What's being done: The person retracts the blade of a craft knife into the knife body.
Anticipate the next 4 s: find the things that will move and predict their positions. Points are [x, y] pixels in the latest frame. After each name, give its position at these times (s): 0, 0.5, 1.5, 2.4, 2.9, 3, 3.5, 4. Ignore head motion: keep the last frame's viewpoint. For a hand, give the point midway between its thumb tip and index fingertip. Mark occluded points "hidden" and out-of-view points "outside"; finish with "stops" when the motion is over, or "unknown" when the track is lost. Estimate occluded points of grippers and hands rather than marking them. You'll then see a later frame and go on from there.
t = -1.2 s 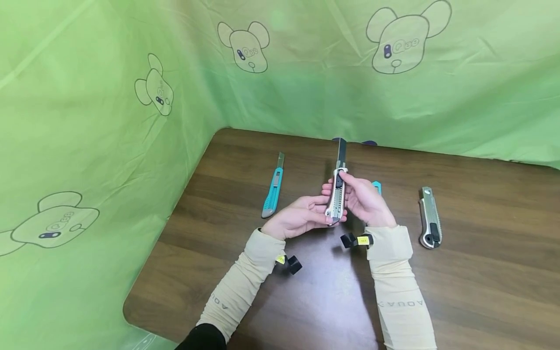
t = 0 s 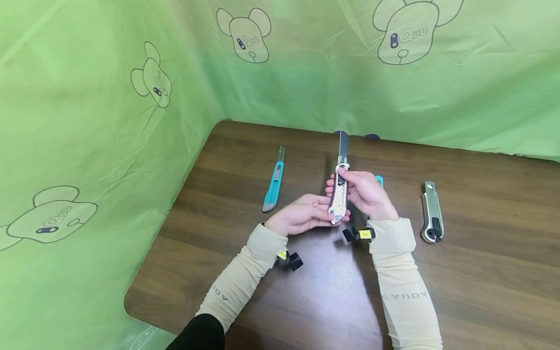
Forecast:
silver and black craft knife: [339, 193] [336, 192] [334, 189] [333, 189] [331, 187] [330, 187] [329, 185] [329, 183]
left hand: [347, 213] [344, 213] [341, 210] [339, 208] [338, 205] [338, 205] [336, 203] [335, 201]
right hand: [341, 174] [337, 174] [336, 174] [334, 174] [332, 173] stops

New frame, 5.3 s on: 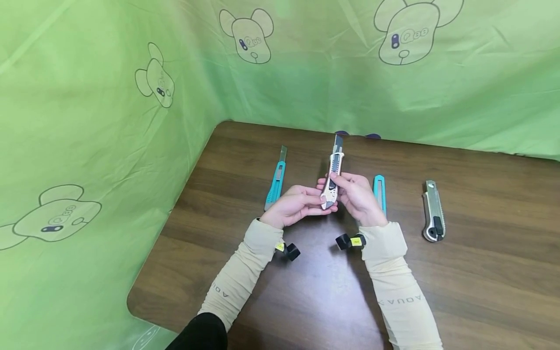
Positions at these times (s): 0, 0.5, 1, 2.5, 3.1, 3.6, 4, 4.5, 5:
silver and black craft knife: [333, 178] [331, 177] [328, 177] [323, 176] [324, 176] [328, 178] [337, 186] [344, 188] [339, 197]
left hand: [336, 200] [336, 199] [334, 198] [331, 196] [331, 196] [331, 197] [332, 200] [336, 211] [333, 217]
right hand: [333, 175] [332, 175] [330, 175] [327, 178] [327, 179] [327, 183] [329, 189] [329, 197] [329, 200]

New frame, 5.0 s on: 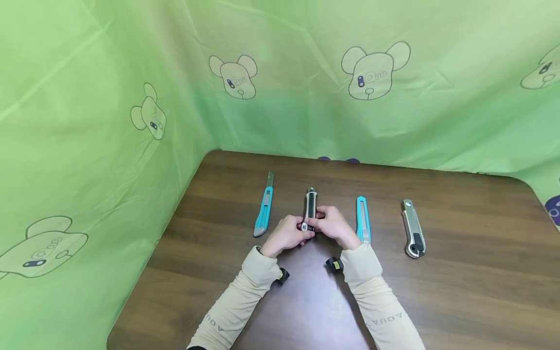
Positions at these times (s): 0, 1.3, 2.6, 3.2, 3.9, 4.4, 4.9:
silver and black craft knife: [310, 209] [307, 214] [312, 194] stops
turquoise craft knife: [264, 211] [264, 211] [262, 210] [278, 209] [297, 215] [310, 214] [311, 215]
left hand: [318, 235] [260, 210] [272, 230] [287, 221] [310, 239] [320, 240] [321, 242]
right hand: [314, 219] [311, 205] [267, 212] [284, 204] [298, 198] [310, 197] [313, 199]

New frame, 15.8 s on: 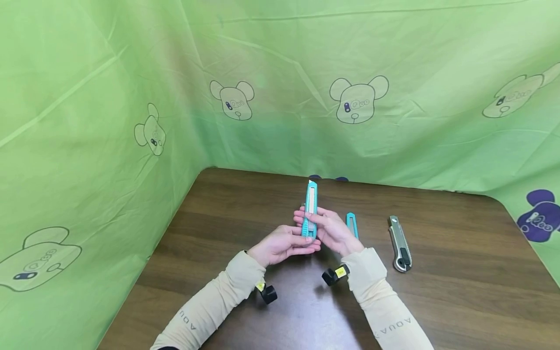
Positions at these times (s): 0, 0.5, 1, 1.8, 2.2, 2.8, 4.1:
turquoise craft knife: [310, 212] [309, 212] [309, 212] [308, 211] [308, 211] [307, 211] [290, 215]
left hand: [321, 239] [320, 241] [319, 240] [320, 239] [319, 239] [317, 239] [296, 231]
right hand: [308, 212] [308, 211] [308, 212] [307, 211] [306, 212] [306, 212] [289, 224]

